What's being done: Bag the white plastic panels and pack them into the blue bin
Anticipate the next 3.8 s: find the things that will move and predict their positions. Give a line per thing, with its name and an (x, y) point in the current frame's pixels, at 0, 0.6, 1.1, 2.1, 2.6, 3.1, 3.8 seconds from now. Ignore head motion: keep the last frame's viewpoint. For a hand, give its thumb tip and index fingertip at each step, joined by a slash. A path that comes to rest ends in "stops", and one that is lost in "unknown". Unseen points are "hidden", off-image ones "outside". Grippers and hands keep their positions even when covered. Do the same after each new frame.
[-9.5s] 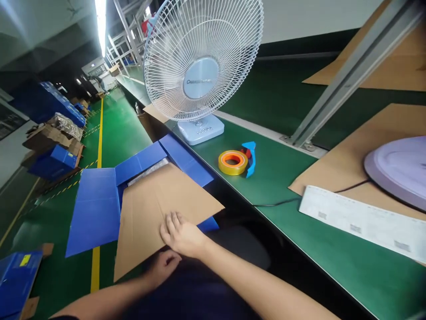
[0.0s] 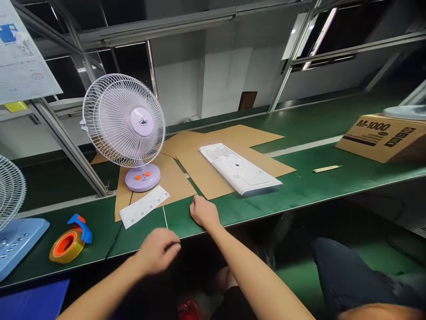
clear plastic bag: hidden (316, 192) (316, 192) (258, 201) (211, 212) (208, 198) (200, 201)
left hand: (178, 249)/(182, 247) (162, 207)/(164, 202) (159, 205)/(161, 205) (191, 197)/(193, 201) (196, 204)/(202, 205) (193, 199)/(187, 184) (191, 214)/(198, 218)
right hand: (194, 202)/(195, 204) (213, 206)/(218, 200) (206, 195)/(211, 190) (262, 204)/(260, 209) (214, 183)/(213, 192) (217, 200)/(219, 204) (214, 184)/(218, 187)

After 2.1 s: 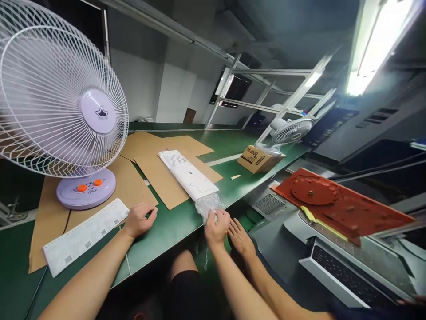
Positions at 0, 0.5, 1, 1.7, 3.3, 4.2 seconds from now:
clear plastic bag: (208, 206) (178, 228) (170, 207) (164, 214) (153, 188) (154, 199)
left hand: (154, 209)/(155, 213) (159, 217)/(165, 216) (155, 210)/(149, 193) (152, 228)/(159, 229) (154, 217)/(156, 215) (146, 214)/(152, 214)
right hand: (211, 210)/(208, 212) (183, 197)/(181, 205) (177, 208)/(179, 212) (177, 193)/(178, 195) (203, 187)/(208, 188) (166, 206)/(162, 203)

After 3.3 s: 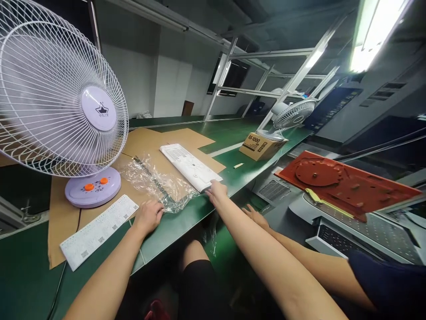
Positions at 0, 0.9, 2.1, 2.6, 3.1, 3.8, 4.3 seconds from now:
white plastic panel: (190, 166) (190, 166) (190, 166) (190, 166) (190, 166) (186, 165) (197, 157)
clear plastic bag: (158, 183) (161, 193) (159, 173) (148, 170) (149, 172) (151, 180) (153, 176)
left hand: (162, 210)/(164, 209) (154, 209)/(160, 208) (139, 191)/(137, 187) (155, 203)/(158, 201) (157, 202)/(162, 198) (168, 216)/(171, 213) (167, 212)/(170, 213)
right hand: (208, 178)/(213, 179) (173, 199)/(169, 197) (157, 179)/(158, 169) (178, 186)/(177, 179) (211, 177)/(212, 176) (195, 172)/(195, 168) (198, 169)/(202, 160)

